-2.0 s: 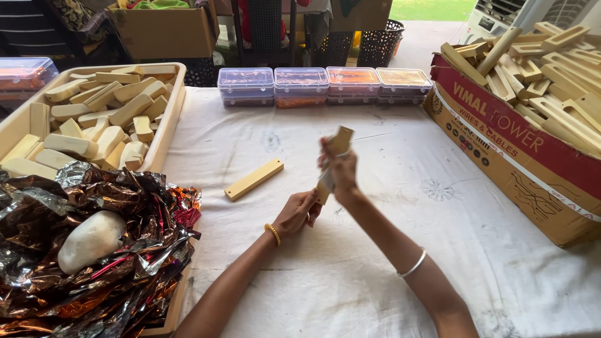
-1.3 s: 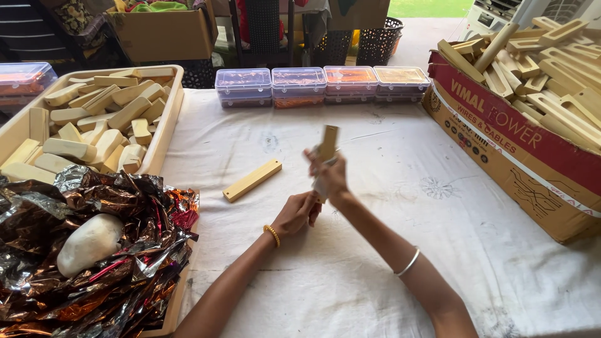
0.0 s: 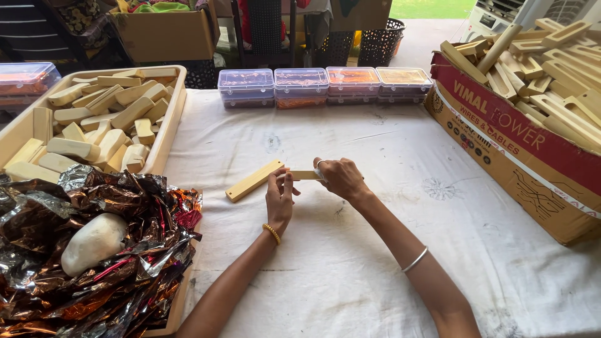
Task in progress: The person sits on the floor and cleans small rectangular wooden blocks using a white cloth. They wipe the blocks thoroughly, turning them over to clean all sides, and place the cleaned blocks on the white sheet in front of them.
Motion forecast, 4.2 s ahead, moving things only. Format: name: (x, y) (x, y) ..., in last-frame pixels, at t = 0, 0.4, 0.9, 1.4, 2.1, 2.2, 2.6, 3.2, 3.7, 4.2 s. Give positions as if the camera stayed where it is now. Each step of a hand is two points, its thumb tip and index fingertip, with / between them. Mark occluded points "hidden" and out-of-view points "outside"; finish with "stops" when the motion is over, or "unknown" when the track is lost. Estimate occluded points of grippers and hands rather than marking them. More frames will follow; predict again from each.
slotted rectangular wooden block: (317, 175) (326, 180) (329, 165) (329, 162) (327, 161) (325, 162) (389, 146) (437, 165) stops
slotted rectangular wooden block: (254, 180) (254, 180) (254, 180) (254, 180) (254, 180) (254, 180) (254, 180) (263, 180) (313, 197) (306, 193)
small white cloth: (320, 171) (306, 175) (350, 142) (353, 140) (347, 137) (345, 138) (405, 128) (515, 105) (407, 121) (316, 187)
left hand: (287, 173)/(287, 170) (299, 176)/(293, 169) (298, 175)/(303, 171) (314, 184)/(304, 175) (305, 181)/(301, 171) (305, 181)/(296, 169) (310, 193)/(299, 173) (255, 197)/(247, 180) (308, 207)/(298, 187) (304, 200)/(298, 189)
right hand: (318, 174)/(319, 166) (303, 178)/(307, 170) (343, 136)/(343, 142) (343, 129)/(344, 133) (331, 132)/(338, 134) (329, 139)/(339, 137) (386, 128)/(406, 125) (491, 104)/(537, 87) (410, 117)/(413, 114) (314, 192)/(316, 184)

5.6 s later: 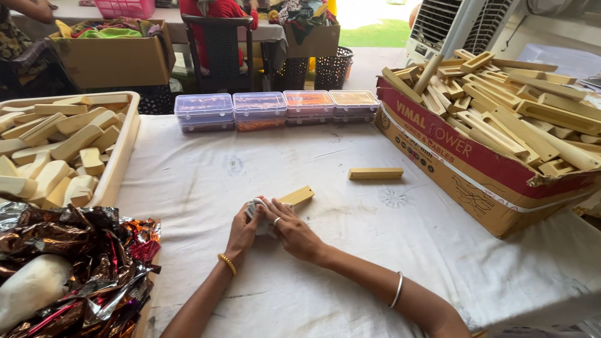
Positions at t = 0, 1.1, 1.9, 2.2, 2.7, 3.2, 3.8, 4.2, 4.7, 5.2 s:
slotted rectangular wooden block: (285, 202) (285, 202) (285, 201) (279, 202) (277, 202) (269, 203) (276, 207) stops
small white cloth: (260, 214) (268, 218) (276, 207) (281, 193) (287, 189) (287, 186) (283, 193) (286, 195) (275, 209) (286, 203)
left hand: (261, 206)/(264, 199) (263, 208)/(267, 216) (264, 208)/(267, 206) (266, 210)/(265, 204) (264, 219)/(268, 204) (266, 214)/(253, 195) (273, 219)/(262, 201) (266, 215)/(261, 201) (273, 221)/(262, 196) (268, 224)/(259, 198)
right hand: (271, 227)/(259, 204) (277, 227)/(263, 209) (284, 213)/(270, 200) (293, 200)/(283, 188) (298, 196)/(292, 182) (296, 202)/(289, 180) (293, 200)/(284, 185) (289, 200)/(285, 188) (281, 212)/(280, 204) (294, 203)/(289, 197)

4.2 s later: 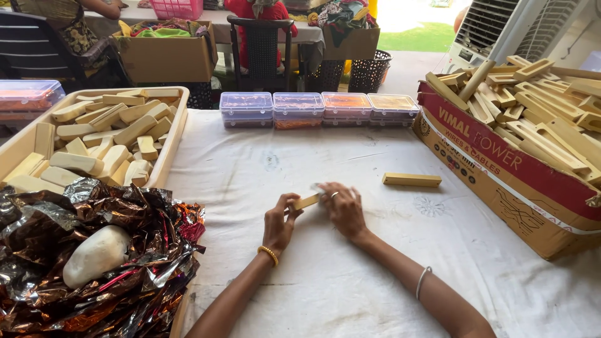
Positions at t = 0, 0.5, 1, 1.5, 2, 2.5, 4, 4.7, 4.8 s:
small white cloth: (321, 191) (311, 203) (320, 198) (323, 196) (321, 197) (311, 206) (309, 206) (319, 195) (321, 195)
right hand: (324, 196)/(320, 184) (317, 207)/(315, 199) (328, 199)/(324, 193) (328, 199)/(326, 191) (324, 200)/(331, 189) (316, 205)/(315, 198) (311, 216)/(310, 199) (314, 211)/(322, 189) (310, 218)/(316, 191)

